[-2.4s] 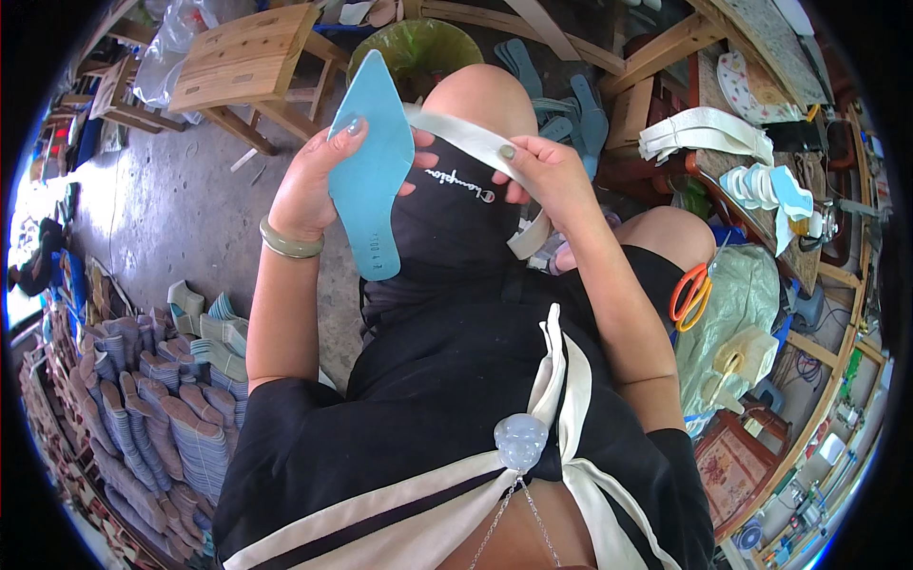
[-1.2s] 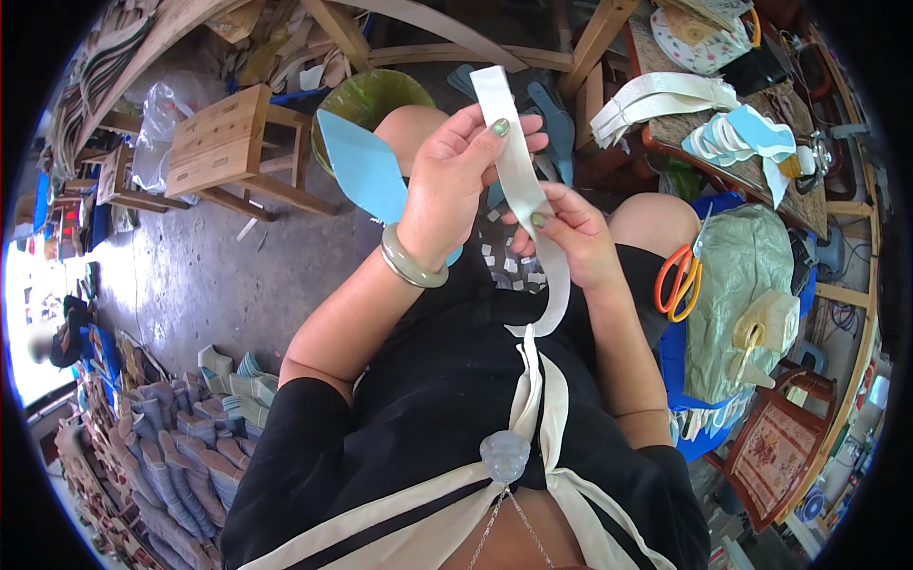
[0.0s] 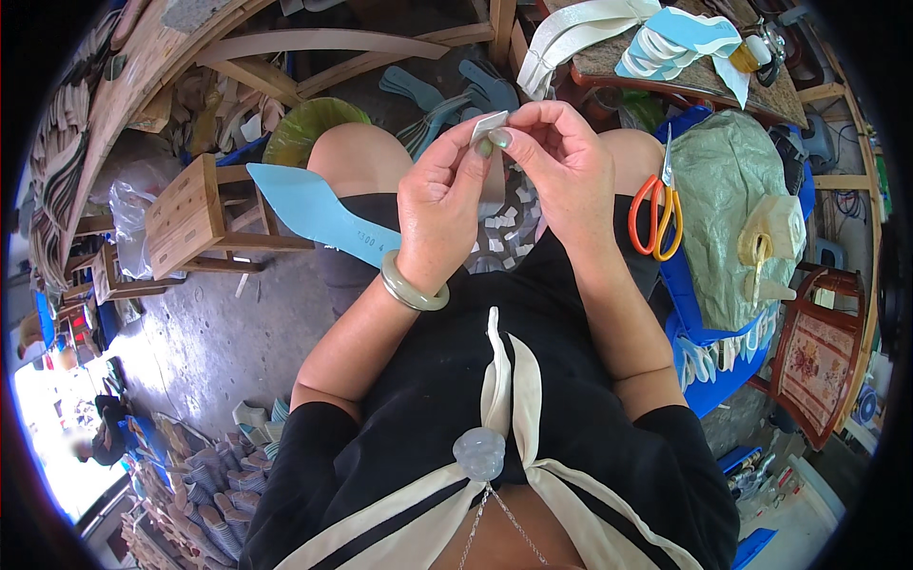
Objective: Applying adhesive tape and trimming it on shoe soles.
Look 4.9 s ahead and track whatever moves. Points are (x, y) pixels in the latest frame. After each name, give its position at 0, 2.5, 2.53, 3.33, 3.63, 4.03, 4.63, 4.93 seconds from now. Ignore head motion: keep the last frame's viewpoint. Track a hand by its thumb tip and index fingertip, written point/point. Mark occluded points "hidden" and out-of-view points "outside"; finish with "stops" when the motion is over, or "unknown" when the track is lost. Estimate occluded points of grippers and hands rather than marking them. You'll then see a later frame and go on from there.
light blue pointed shoe insole: (337, 221) (337, 221) (337, 221) (349, 197) (422, 138) (443, 129) (471, 131) (454, 122)
white adhesive edging strip: (489, 131) (472, 177) (470, 174) (561, 215) (501, 138) (507, 128) (502, 186) (507, 81)
left hand: (484, 149)/(492, 123) (429, 318)/(453, 297) (408, 313)/(434, 285) (306, 164)/(333, 139) (382, 89)/(409, 82) (411, 107)/(428, 97) (466, 134)/(455, 108) (455, 147)/(477, 95)
right hand: (502, 131)/(508, 124) (508, 84)/(489, 73) (509, 81)/(491, 71) (579, 130)/(566, 103) (503, 100)/(487, 94) (507, 96)/(496, 92) (515, 139)/(516, 130) (497, 96)/(479, 90)

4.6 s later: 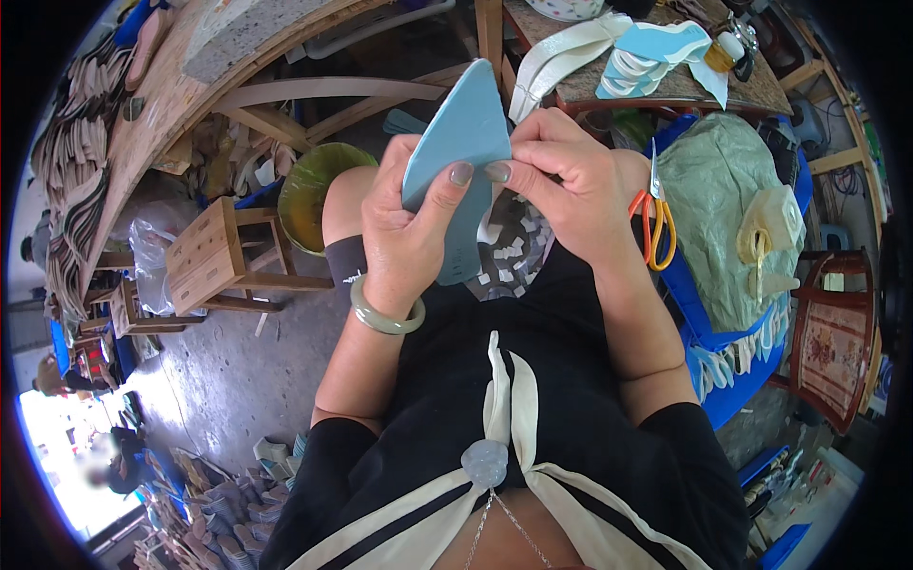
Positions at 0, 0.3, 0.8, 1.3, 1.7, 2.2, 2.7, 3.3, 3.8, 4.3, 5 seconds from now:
light blue pointed shoe insole: (462, 168) (447, 161) (403, 174) (420, 162) (433, 173) (418, 186) (396, 167) (330, 194) (311, 198) (307, 189) (352, 180)
white adhesive edging strip: (492, 214) (487, 122) (434, 145) (458, 155) (464, 197) (453, 232) (453, 193) (439, 227) (443, 241) (435, 236) (444, 218)
left hand: (457, 171)/(447, 149) (447, 184)/(465, 136) (367, 168)/(429, 125) (440, 166)/(446, 134) (433, 159)/(456, 147) (362, 210)/(450, 160) (422, 169)/(447, 158) (340, 195)/(382, 213) (275, 218)/(368, 231) (264, 215)/(352, 228) (362, 197)/(415, 152)
right hand: (499, 172)/(500, 164) (479, 136)/(465, 132) (458, 183)/(446, 170) (455, 187)/(449, 186) (460, 169)/(459, 182) (439, 170)/(441, 185) (472, 175)/(454, 152) (473, 240)/(459, 224) (474, 233)/(458, 223) (462, 240)/(449, 228) (474, 240)/(475, 215)

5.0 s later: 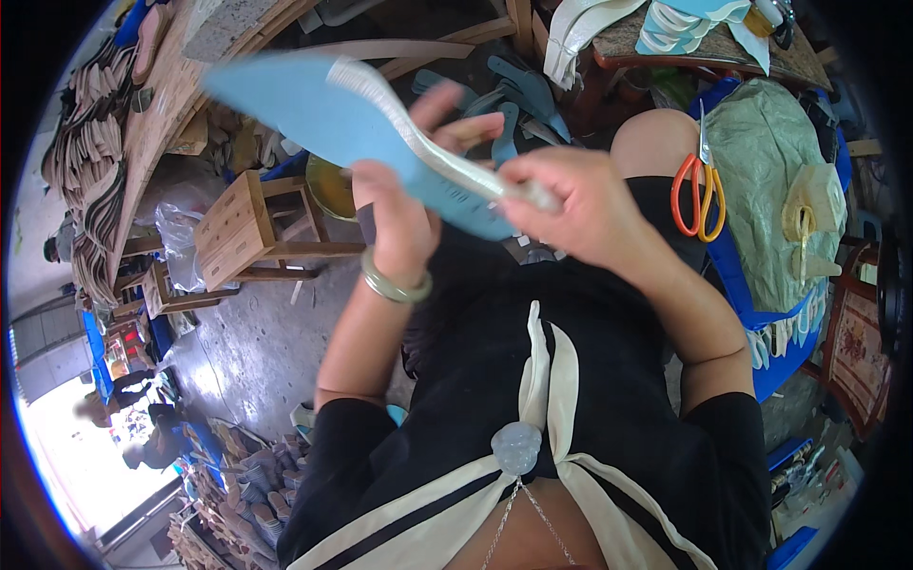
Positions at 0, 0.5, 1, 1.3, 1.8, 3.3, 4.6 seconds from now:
light blue pointed shoe insole: (374, 142) (501, 154) (517, 182) (492, 221) (476, 167) (478, 176) (476, 164)
white adhesive edging strip: (478, 178) (518, 167) (542, 148) (523, 126) (436, 75) (400, 105) (421, 105)
left hand: (383, 159)/(443, 109) (502, 204)/(483, 184) (540, 199)/(530, 177) (539, 163)/(544, 148) (421, 94)/(469, 63) (476, 139)/(498, 128) (532, 172)/(543, 148)
right hand: (512, 202)/(512, 175) (524, 175)/(510, 144) (583, 127)/(570, 96) (561, 108)/(553, 85) (520, 135)/(508, 109) (555, 148)/(538, 141) (547, 166)/(531, 159)

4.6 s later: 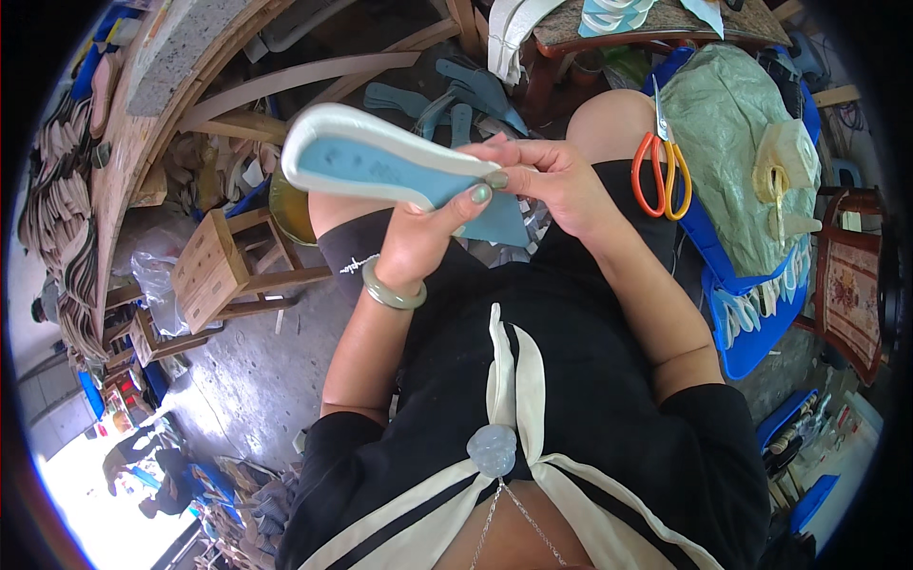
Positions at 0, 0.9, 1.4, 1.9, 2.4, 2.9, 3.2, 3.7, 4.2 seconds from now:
light blue pointed shoe insole: (425, 178) (392, 181) (476, 265) (433, 173) (479, 163) (451, 183) (442, 203) (473, 183) (492, 175)
white adhesive edging strip: (364, 125) (324, 148) (496, 306) (364, 112) (404, 79) (466, 71) (477, 118) (475, 79) (497, 86)
orange-handled scissors: (662, 157) (667, 161) (554, 249) (639, 184) (663, 163) stops
left hand: (483, 179)/(492, 151) (442, 156)/(449, 147) (491, 195)/(476, 179) (468, 158)/(488, 141) (513, 162)/(521, 159) (455, 98)/(480, 126) (510, 139)/(494, 168) (443, 91)/(494, 117) (449, 104)/(523, 146)
right hand: (500, 169)/(483, 163) (656, 196)/(674, 152) (539, 317)/(546, 216) (633, 204)/(644, 162) (613, 167)/(616, 166) (528, 133)/(504, 133) (498, 110)/(499, 104) (477, 138)/(476, 81) (486, 120)/(494, 87)

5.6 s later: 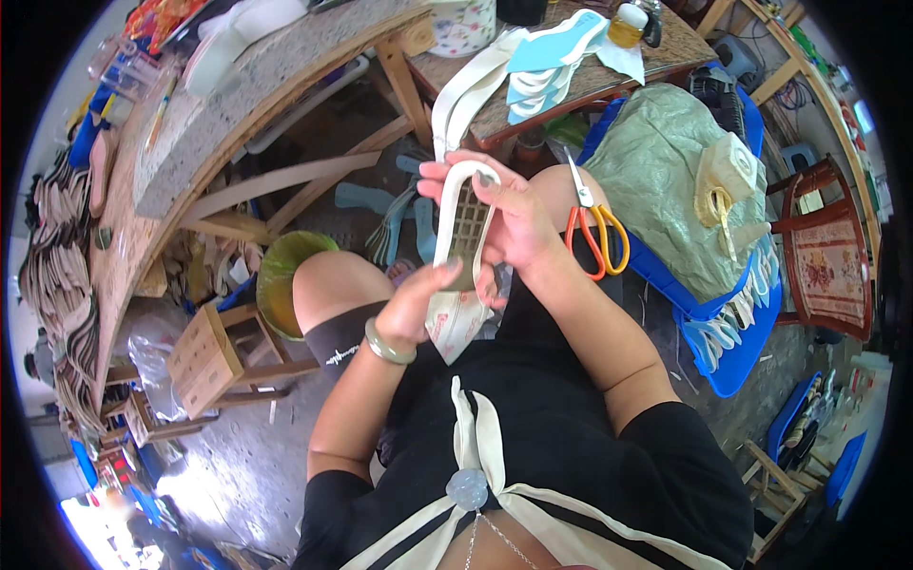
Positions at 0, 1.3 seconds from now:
light blue pointed shoe insole: (462, 254) (563, 48)
white adhesive edging strip: (458, 174) (590, 10)
orange-handled scissors: (592, 221) (676, 173)
left hand: (450, 256)/(496, 255) (582, 58)/(537, 35)
right hand: (474, 182)/(443, 159) (666, 198)/(677, 176)

